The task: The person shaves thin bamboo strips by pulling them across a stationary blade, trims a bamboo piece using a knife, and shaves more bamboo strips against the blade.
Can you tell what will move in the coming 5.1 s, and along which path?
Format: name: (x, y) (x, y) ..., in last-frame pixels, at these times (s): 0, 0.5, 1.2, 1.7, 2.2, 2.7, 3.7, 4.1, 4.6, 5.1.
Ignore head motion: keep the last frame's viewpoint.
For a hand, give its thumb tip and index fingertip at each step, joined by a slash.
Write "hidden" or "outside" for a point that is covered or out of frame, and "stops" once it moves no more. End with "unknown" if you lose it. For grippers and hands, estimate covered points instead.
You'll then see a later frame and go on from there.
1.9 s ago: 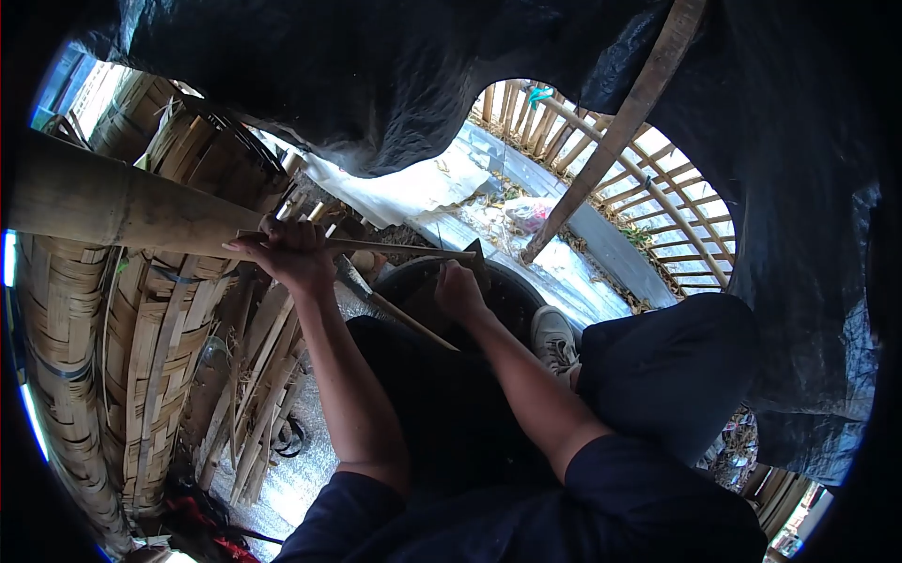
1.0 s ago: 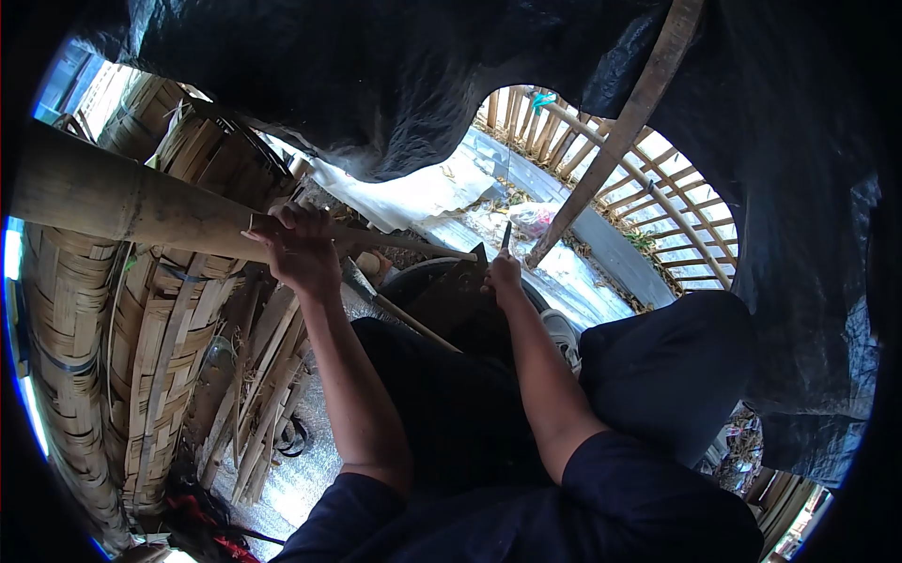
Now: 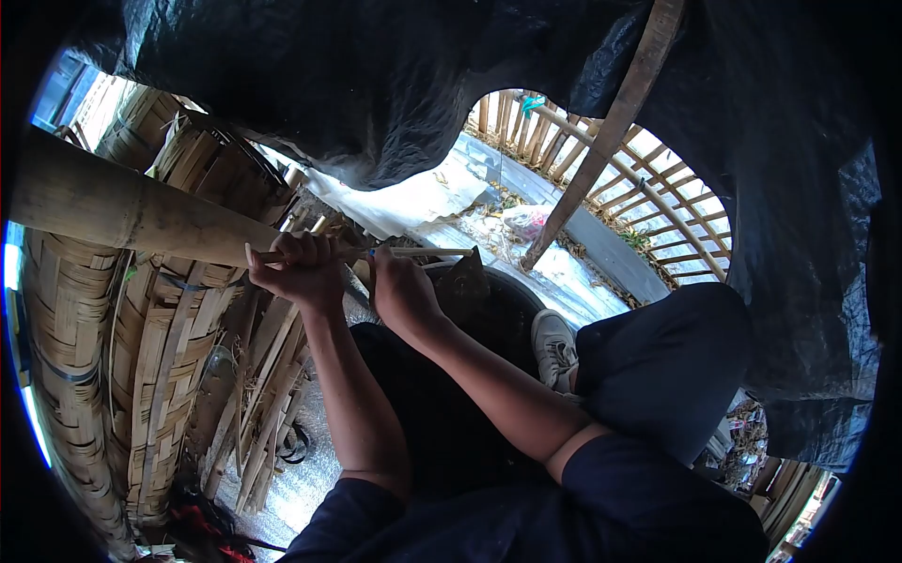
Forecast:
knife with blue handle: (372, 253) (384, 254) (375, 255) (420, 254) (432, 258) (404, 251) (362, 263) (391, 265) (376, 255) (412, 257)
left hand: (245, 252)/(293, 265) (244, 259)/(292, 271) (244, 258)/(295, 272) (239, 261)/(287, 274) (234, 260)/(283, 270) (234, 261)/(289, 257) (234, 271)/(290, 283) (237, 268)/(293, 283) (237, 258)/(293, 270) (238, 259)/(294, 272)
right hand: (376, 261)/(385, 268) (387, 261)/(393, 266) (391, 277)/(392, 274) (421, 271)/(423, 269) (434, 263)/(437, 266) (406, 258)/(409, 267) (367, 275)/(377, 279) (395, 279)/(401, 281) (382, 266)/(390, 268) (418, 276)/(419, 274)

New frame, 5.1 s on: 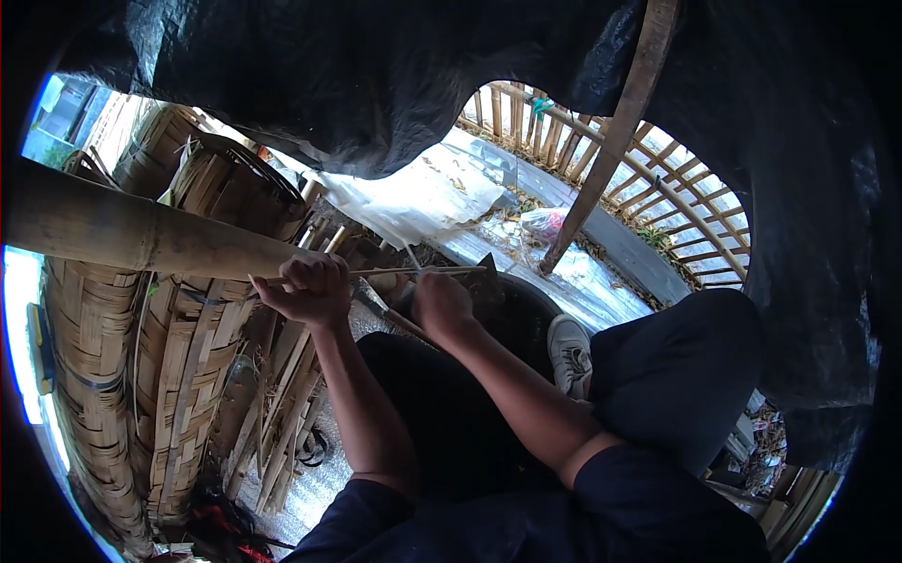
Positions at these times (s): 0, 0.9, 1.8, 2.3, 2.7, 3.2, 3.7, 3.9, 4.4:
knife with blue handle: (420, 269) (387, 274) (392, 270) (424, 270) (422, 268) (480, 272) (478, 278) (444, 269) (495, 288)
right hand: (427, 287)/(428, 285) (404, 296)/(407, 287) (399, 291)/(404, 286) (421, 273)/(428, 286) (426, 269)/(432, 282) (469, 274)/(475, 286) (477, 279)/(480, 293) (447, 272)/(451, 284) (489, 290)/(494, 305)

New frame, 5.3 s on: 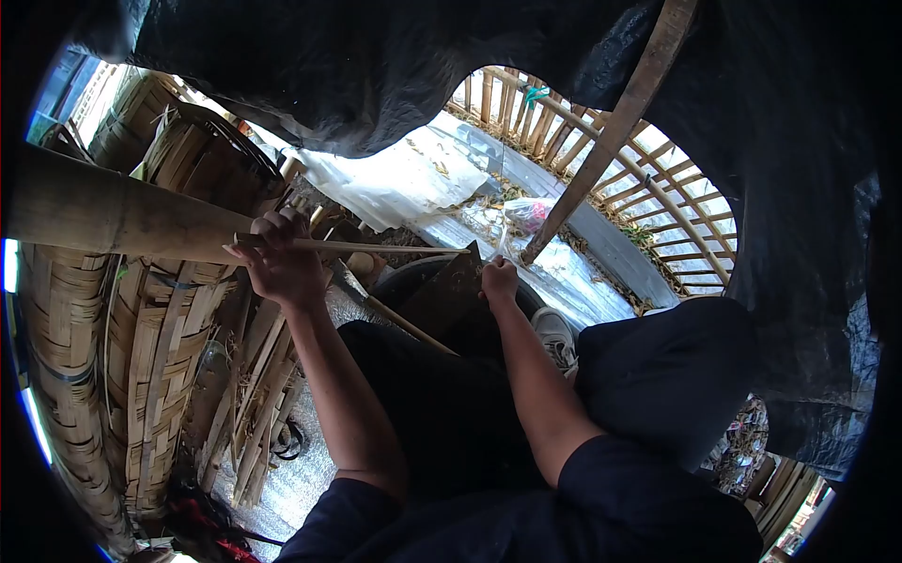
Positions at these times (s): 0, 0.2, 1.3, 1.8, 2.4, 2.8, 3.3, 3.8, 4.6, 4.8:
thin bamboo strip: (350, 246) (356, 244) (344, 243) (351, 216) (380, 247) (387, 256) (435, 250) (432, 292) (425, 326) (428, 322)
knife with blue handle: (499, 255) (470, 253) (470, 268) (448, 202) (423, 91) (524, 191) (460, 201) (446, 221) (438, 290) (456, 308)
left hand: (226, 248)/(276, 239) (232, 242)/(274, 241) (256, 231)/(263, 243) (303, 201)/(319, 192) (360, 236)/(361, 219) (383, 243)/(378, 225) (447, 231)/(436, 222) (420, 241)/(415, 212) (378, 311)/(418, 286) (373, 316)/(420, 284)
right hand: (498, 254)/(489, 267) (467, 252)/(469, 261) (467, 269)/(470, 276) (450, 213)/(452, 227) (456, 129)/(485, 106) (546, 219)/(562, 207) (499, 227)/(515, 236) (478, 248)/(501, 250) (456, 327)/(460, 327) (477, 345)/(490, 350)

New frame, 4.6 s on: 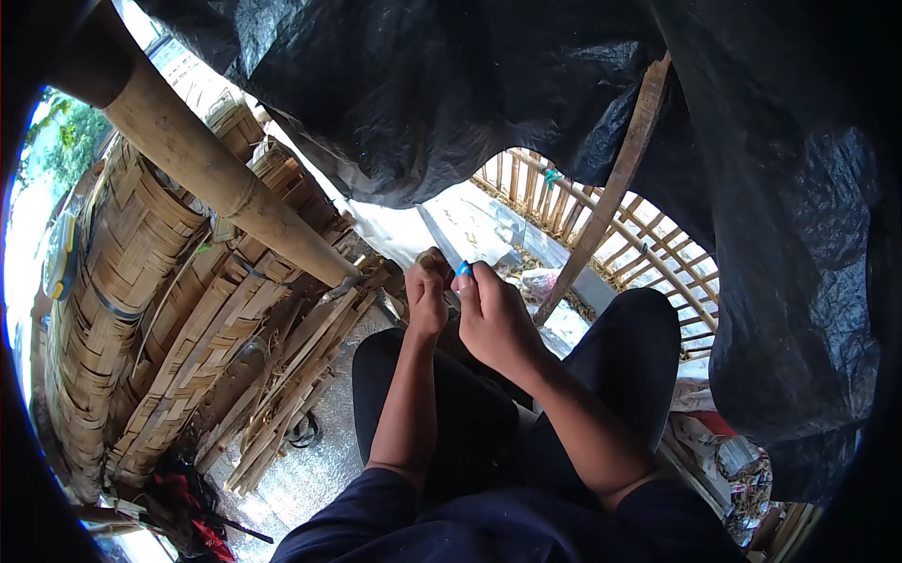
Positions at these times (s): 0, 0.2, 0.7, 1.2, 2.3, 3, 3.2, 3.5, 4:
thin bamboo strip: (447, 293) (449, 291) (455, 285) (435, 290) (523, 239) (473, 238) (428, 263) (501, 263) (454, 272)
knife with blue handle: (457, 262) (464, 266) (486, 254) (435, 291) (559, 223) (608, 235) (541, 221) (454, 289) (490, 256)
left hand: (424, 271)/(446, 276) (421, 274)/(447, 274) (390, 264)/(443, 280) (404, 239)/(379, 208) (399, 242)/(387, 230) (388, 293)/(391, 284) (387, 319)/(396, 295) (437, 310)/(447, 308) (443, 272)/(446, 270)
right hand: (464, 280)/(466, 287) (473, 283)/(480, 294) (487, 268)/(492, 279) (441, 298)/(440, 318) (530, 223)/(527, 232) (586, 224)/(589, 235) (521, 238)/(527, 227) (453, 309)/(447, 283) (472, 270)/(478, 250)

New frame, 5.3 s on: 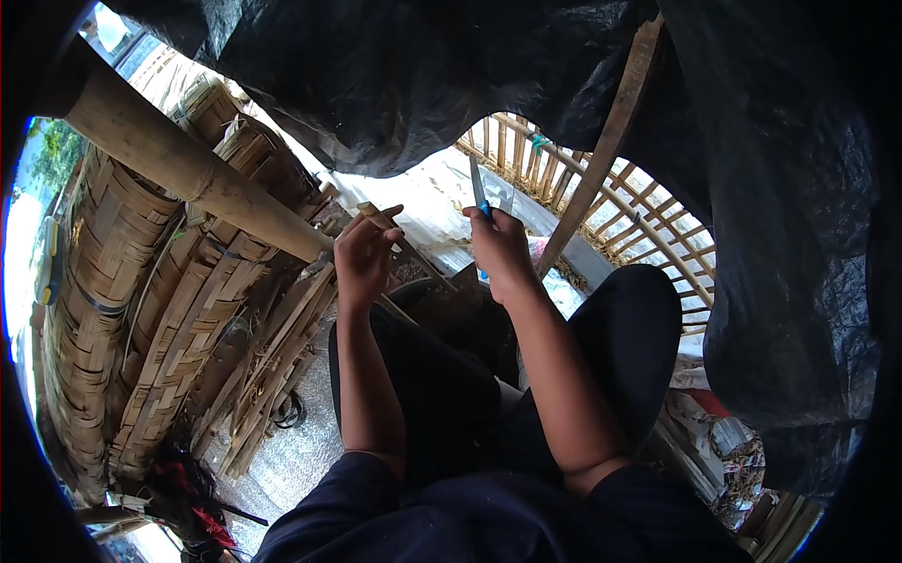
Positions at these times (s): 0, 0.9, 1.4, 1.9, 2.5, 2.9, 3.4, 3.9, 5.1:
thin bamboo strip: (409, 251) (400, 253) (344, 256) (298, 280) (379, 261) (386, 266) (396, 263) (418, 258) (387, 252)
knife with blue handle: (482, 203) (475, 207) (413, 260) (470, 279) (481, 249) (452, 269) (429, 275) (491, 248) (403, 259)
left hand: (401, 227)/(401, 215) (389, 227)/(390, 216) (277, 249)/(294, 239) (222, 277)/(239, 272) (342, 227)/(360, 230) (340, 235)/(371, 236) (345, 209)/(386, 221) (365, 192)/(393, 223) (304, 215)/(331, 248)
right hand: (475, 212)/(465, 215) (467, 218)/(460, 227) (418, 275)/(421, 274) (460, 302)/(469, 295) (478, 269)/(488, 263) (452, 278)/(460, 278) (433, 277)/(433, 285) (488, 253)/(482, 257) (406, 273)/(409, 272)

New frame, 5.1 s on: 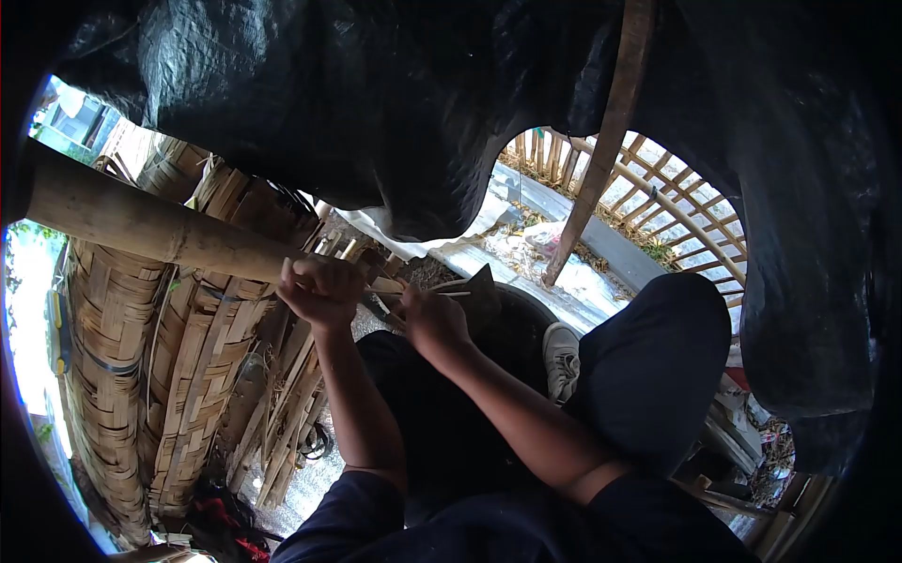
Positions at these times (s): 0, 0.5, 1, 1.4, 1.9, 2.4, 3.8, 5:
thin bamboo strip: (381, 289) (370, 291) (352, 281) stops
knife with blue handle: (403, 286) (431, 291) (416, 298) (396, 288) (438, 293) (433, 291) (441, 294) (424, 291)
left hand: (280, 263)/(318, 293) (294, 260)/(333, 291) (263, 265)/(304, 283) (260, 265)/(299, 284) (258, 263)/(295, 282) (261, 260)/(299, 283) (254, 269)/(293, 285) (250, 267)/(288, 282)
right hand: (409, 301)/(412, 298) (431, 298)/(437, 302) (417, 312)/(423, 310) (405, 300)/(410, 300) (438, 302)/(443, 304) (432, 297)/(437, 300) (435, 302)/(441, 303) (422, 299)/(427, 298)

